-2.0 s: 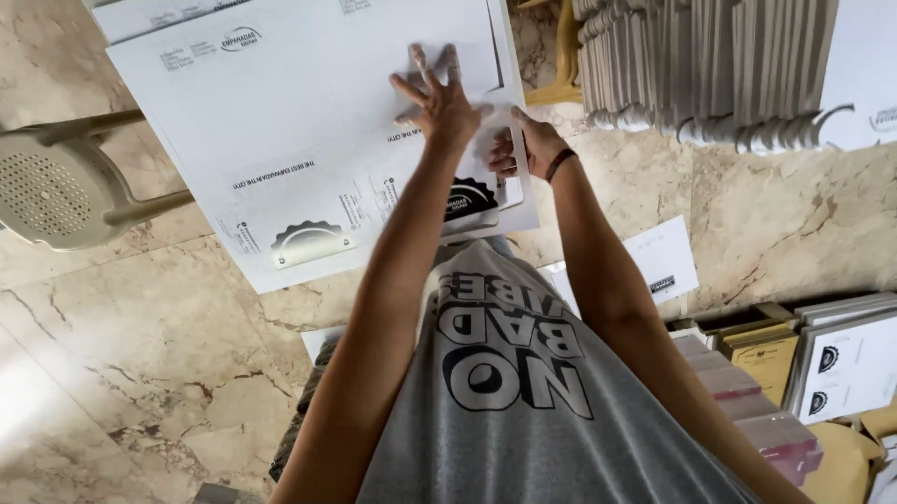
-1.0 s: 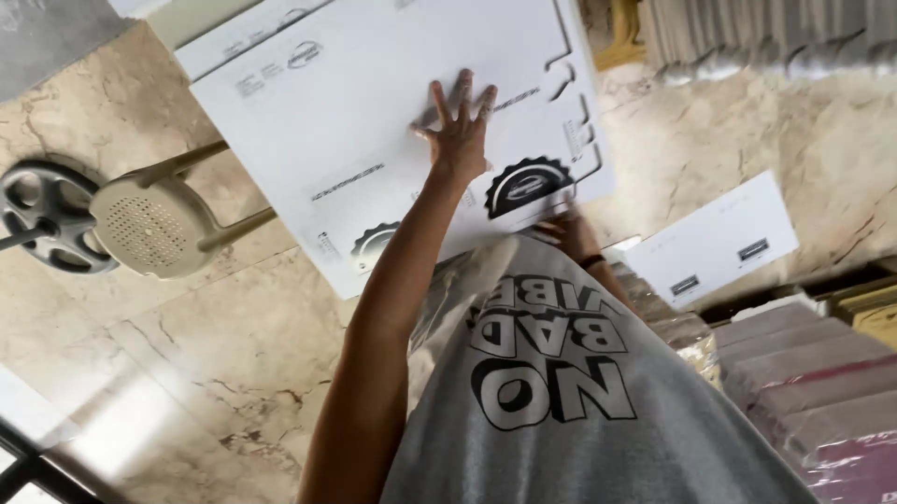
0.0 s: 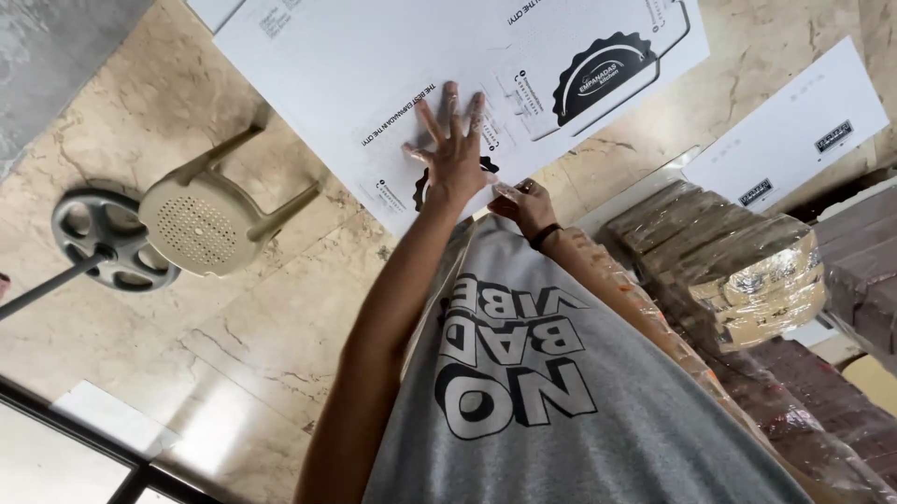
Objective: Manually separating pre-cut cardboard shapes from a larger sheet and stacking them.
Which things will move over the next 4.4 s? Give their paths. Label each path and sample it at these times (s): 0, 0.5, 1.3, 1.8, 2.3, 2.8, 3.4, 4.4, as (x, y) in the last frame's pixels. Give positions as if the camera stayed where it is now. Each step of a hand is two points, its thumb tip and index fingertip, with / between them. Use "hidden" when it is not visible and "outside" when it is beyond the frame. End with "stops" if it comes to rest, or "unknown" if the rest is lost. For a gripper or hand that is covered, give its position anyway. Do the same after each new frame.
large white die-cut printed cardboard sheet: (455, 70) (460, 62) (473, 88) (483, 67) (448, 10) (464, 12) (445, 58) (431, 63)
left hand: (488, 176)/(477, 91) (471, 156)/(474, 85) (436, 181)/(419, 90) (400, 162)/(411, 99) (359, 182)/(380, 177) (365, 177)/(390, 176) (325, 163)/(354, 173) (360, 210)/(377, 186)
right hand: (495, 183)/(508, 191) (503, 179)/(510, 194) (481, 186)/(474, 194) (436, 240)/(419, 207) (463, 229)/(445, 226) (390, 185)/(413, 178) (344, 154)/(382, 162) (490, 122)/(518, 130)

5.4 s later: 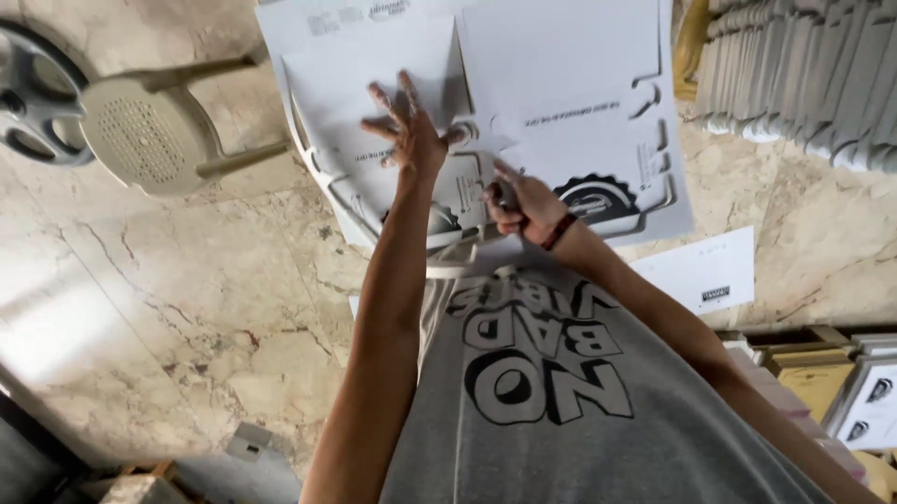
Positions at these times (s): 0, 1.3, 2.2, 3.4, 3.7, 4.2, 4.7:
large white die-cut printed cardboard sheet: (476, 119) (462, 124) (465, 113) (488, 139) (507, 180) (549, 108) (442, 156)
left hand: (453, 134)/(396, 69) (467, 145)/(494, 162) (462, 146)/(486, 170) (475, 37)/outside (493, 113)/(491, 94) (282, 158)/(278, 133) (420, 230)/(425, 223)
right hand: (498, 166)/(483, 169) (501, 153)/(505, 162) (481, 133)/(501, 155) (495, 239)/(486, 232) (497, 264)/(495, 242) (731, 319)/(748, 303) (482, 86)/(504, 4)

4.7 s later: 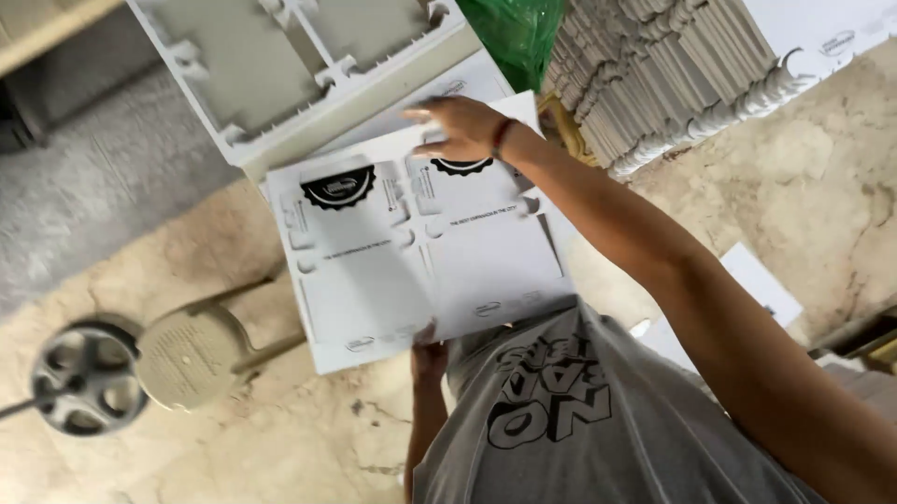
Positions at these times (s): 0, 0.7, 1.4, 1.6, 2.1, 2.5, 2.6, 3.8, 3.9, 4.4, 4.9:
left hand: (433, 321)/(436, 315) (497, 322)/(493, 319) (555, 228)/(515, 185) (539, 231)/(516, 181) (523, 239)/(537, 184) (523, 238)/(535, 190) (524, 237)/(535, 189) (470, 258)/(506, 233) (474, 259)/(506, 232) (482, 259)/(510, 225) (481, 253)/(510, 220)
right hand: (415, 153)/(411, 113) (583, 232)/(578, 226) (577, 234)/(574, 227) (576, 232)/(575, 227) (572, 235)/(573, 236) (571, 243)/(577, 249) (573, 240)/(579, 246) (480, 297)/(486, 315) (482, 293)/(493, 313) (487, 276)/(493, 270) (477, 295)/(476, 311)

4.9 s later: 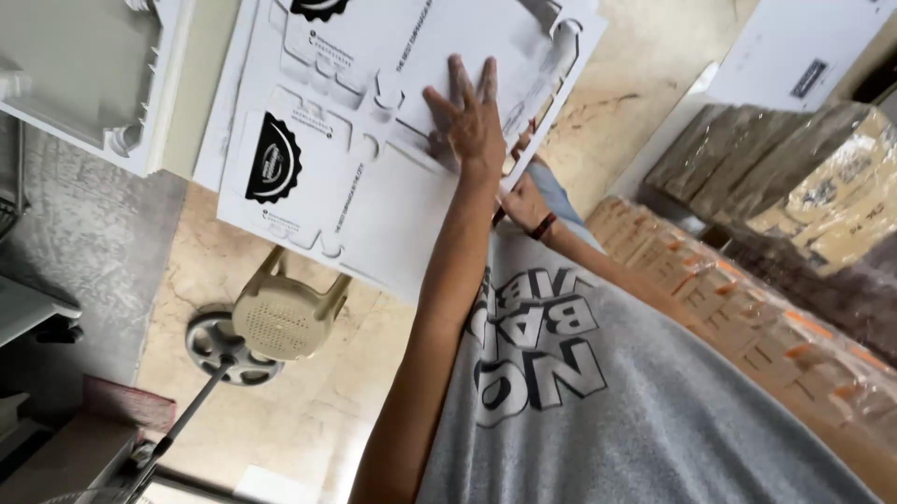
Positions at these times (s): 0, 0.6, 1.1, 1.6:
large white die-cut printed cardboard sheet: (392, 126) (395, 115) (402, 106) (392, 164)
white cardboard box blank with black logo: hidden (435, 36) (440, 8) outside
left hand: (470, 122)/(487, 57) (580, 101)/(572, 79) (539, 168)/(527, 164) (509, 182)/(505, 167)
right hand: (487, 177)/(495, 194) (567, 45)/(571, 50) (559, 80)/(544, 82) outside

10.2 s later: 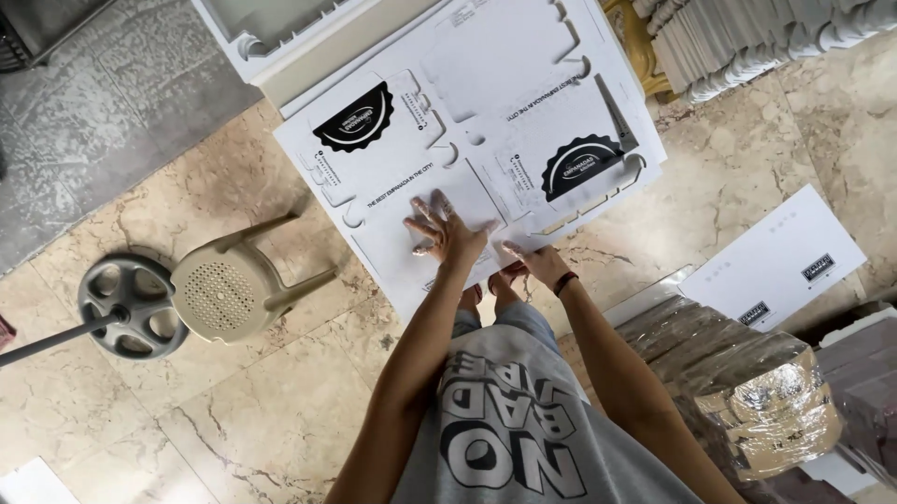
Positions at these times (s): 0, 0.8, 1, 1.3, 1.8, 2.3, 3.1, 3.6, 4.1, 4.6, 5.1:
left hand: (494, 223)/(436, 193) (505, 239)/(469, 184) (495, 239)/(465, 183) (495, 240)/(468, 182) (493, 243)/(471, 183) (484, 247)/(468, 190) (416, 288)/(442, 246) (413, 284)/(448, 246) (412, 239)/(451, 241) (400, 266)/(400, 226) (371, 250)/(330, 232)
right hand: (506, 246)/(516, 240) (502, 247)/(510, 255) (500, 251)/(511, 259) (512, 236)/(503, 242) (506, 232)/(515, 234) (505, 241)/(506, 242) (419, 302)/(423, 305) (417, 297)/(422, 294) (414, 306)/(430, 299) (418, 314)/(431, 312) (654, 169)/(671, 178)

